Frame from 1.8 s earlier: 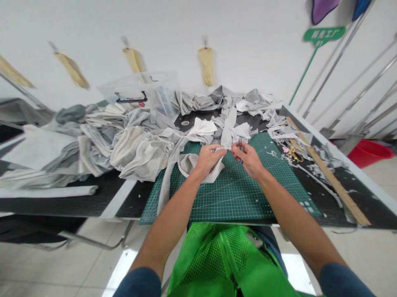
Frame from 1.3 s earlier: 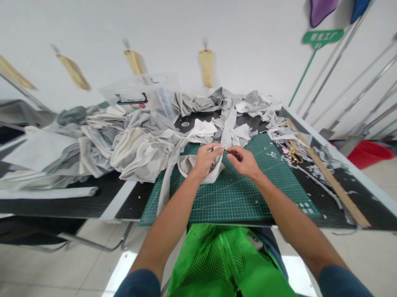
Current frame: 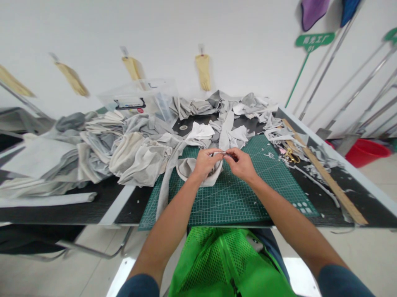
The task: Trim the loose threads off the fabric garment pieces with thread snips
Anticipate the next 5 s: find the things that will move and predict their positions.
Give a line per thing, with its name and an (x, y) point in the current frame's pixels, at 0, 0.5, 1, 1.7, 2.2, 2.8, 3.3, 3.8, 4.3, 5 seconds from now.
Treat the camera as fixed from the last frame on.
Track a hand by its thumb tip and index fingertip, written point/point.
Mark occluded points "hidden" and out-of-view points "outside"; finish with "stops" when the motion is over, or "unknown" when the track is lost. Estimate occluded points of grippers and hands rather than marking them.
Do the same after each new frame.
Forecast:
small thread snips: (230, 154) (230, 154) (231, 155) (230, 155) (230, 155) (235, 153) (235, 154) (238, 153) (240, 151) (237, 154)

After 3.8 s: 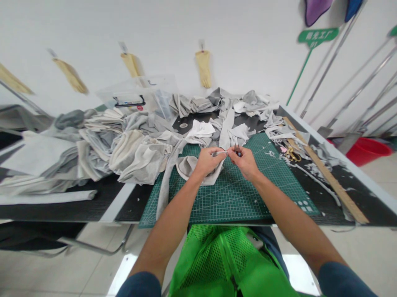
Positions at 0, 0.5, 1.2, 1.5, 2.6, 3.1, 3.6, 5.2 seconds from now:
small thread snips: (239, 151) (241, 149) (238, 153) (235, 149) (232, 155) (233, 154) (231, 153) (255, 145)
grey fabric piece with pale hems: (198, 170) (199, 170) (199, 170) (200, 170) (200, 170) (200, 170) (201, 170) (218, 171)
left hand: (226, 155)/(226, 155) (224, 152)/(225, 154) (226, 154)/(226, 154) (225, 151)/(225, 154) (225, 153)/(225, 155) (226, 153)/(225, 155) (224, 152)/(226, 153) (203, 142)/(205, 145)

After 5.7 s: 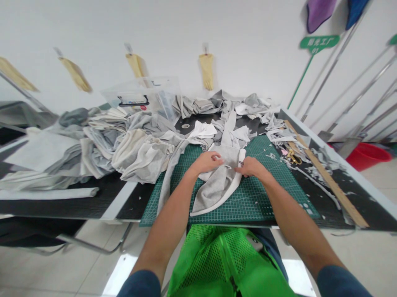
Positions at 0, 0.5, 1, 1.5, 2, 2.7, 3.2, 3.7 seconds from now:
small thread snips: (243, 166) (250, 151) (248, 157) (257, 144) (254, 147) (249, 150) (270, 138) (252, 153)
grey fabric piece with pale hems: (218, 179) (233, 174) (232, 173) (223, 164) (221, 164) (219, 162) (227, 157) (225, 167)
left hand: (222, 164)/(222, 160) (220, 158)/(213, 168) (208, 169)/(207, 169) (198, 145)/(199, 139) (195, 150)/(194, 141) (194, 144)/(194, 142) (192, 136)/(192, 139) (205, 157)/(205, 156)
right hand: (235, 169)/(242, 172) (246, 153)/(249, 151) (247, 167)/(245, 156) (252, 144)/(252, 138) unknown

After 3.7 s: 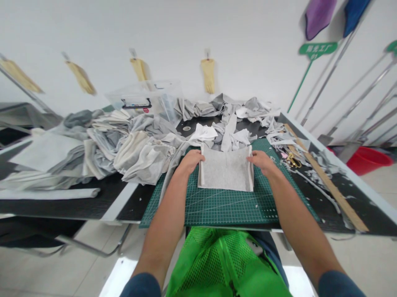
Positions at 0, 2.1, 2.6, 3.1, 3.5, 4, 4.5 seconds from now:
small thread snips: (252, 156) (192, 155) (194, 155) (213, 153) (228, 152) (249, 154) (251, 156)
grey fabric piece with pale hems: (226, 169) (176, 158) (174, 159) stops
white fabric piece: (204, 134) (204, 134) (204, 134) (205, 133) (215, 132) (231, 154) (230, 155)
left hand: (206, 160)/(205, 158) (174, 155)/(177, 144) (179, 151)/(181, 150) (199, 136)/(201, 136) (219, 143)/(219, 143) (232, 159)/(225, 166) (212, 160)/(211, 155)
right hand: (247, 159)/(247, 159) (189, 160)/(190, 151) (190, 158)/(187, 158) unknown

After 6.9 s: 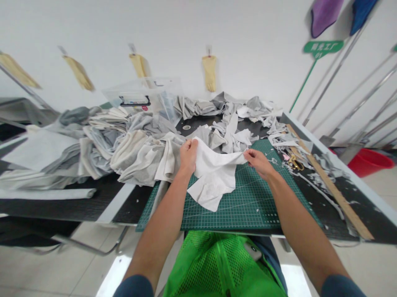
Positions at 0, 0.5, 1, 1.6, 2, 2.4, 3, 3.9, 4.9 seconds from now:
white fabric piece: (214, 173) (218, 178) (217, 181) (218, 181) (217, 176) (219, 173) (218, 174) (221, 183) (226, 182)
left hand: (197, 141)/(197, 147) (225, 156)/(223, 149) (230, 159)/(228, 158) (230, 163)/(225, 162) (213, 150)/(212, 148) (197, 146)/(201, 140) (199, 147)/(196, 141) (229, 157)/(226, 149) (223, 166)/(227, 168)
right hand: (242, 154)/(244, 158) (240, 160)/(236, 153) (231, 161)/(230, 155) (235, 160)/(234, 152) (242, 155)/(242, 151) (252, 146)/(253, 147) (247, 148)/(249, 150) (235, 155)/(234, 150) (249, 149)/(249, 152)

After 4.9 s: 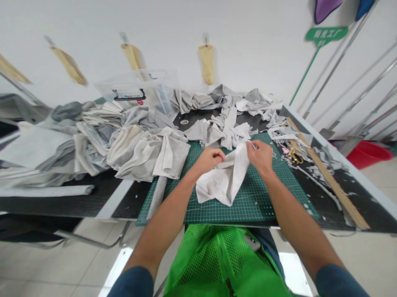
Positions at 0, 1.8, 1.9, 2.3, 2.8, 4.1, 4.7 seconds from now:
small thread snips: (254, 146) (244, 149) (243, 149) (241, 152) (239, 157) (242, 152) (251, 154)
white fabric piece: (225, 177) (231, 165) (231, 165) (231, 158) (230, 163) (232, 168) (233, 160)
left hand: (221, 160)/(226, 162) (212, 151)/(213, 154) (216, 151)/(218, 160) (211, 143)/(208, 154) (209, 162)/(215, 149) (224, 158)/(221, 156) (216, 158)/(207, 156)
right hand: (248, 143)/(248, 146) (235, 146)/(237, 153) (235, 146)/(233, 148) (237, 148)/(232, 139) (229, 156)/(227, 156) (232, 152)/(231, 149) (244, 143)/(244, 144)

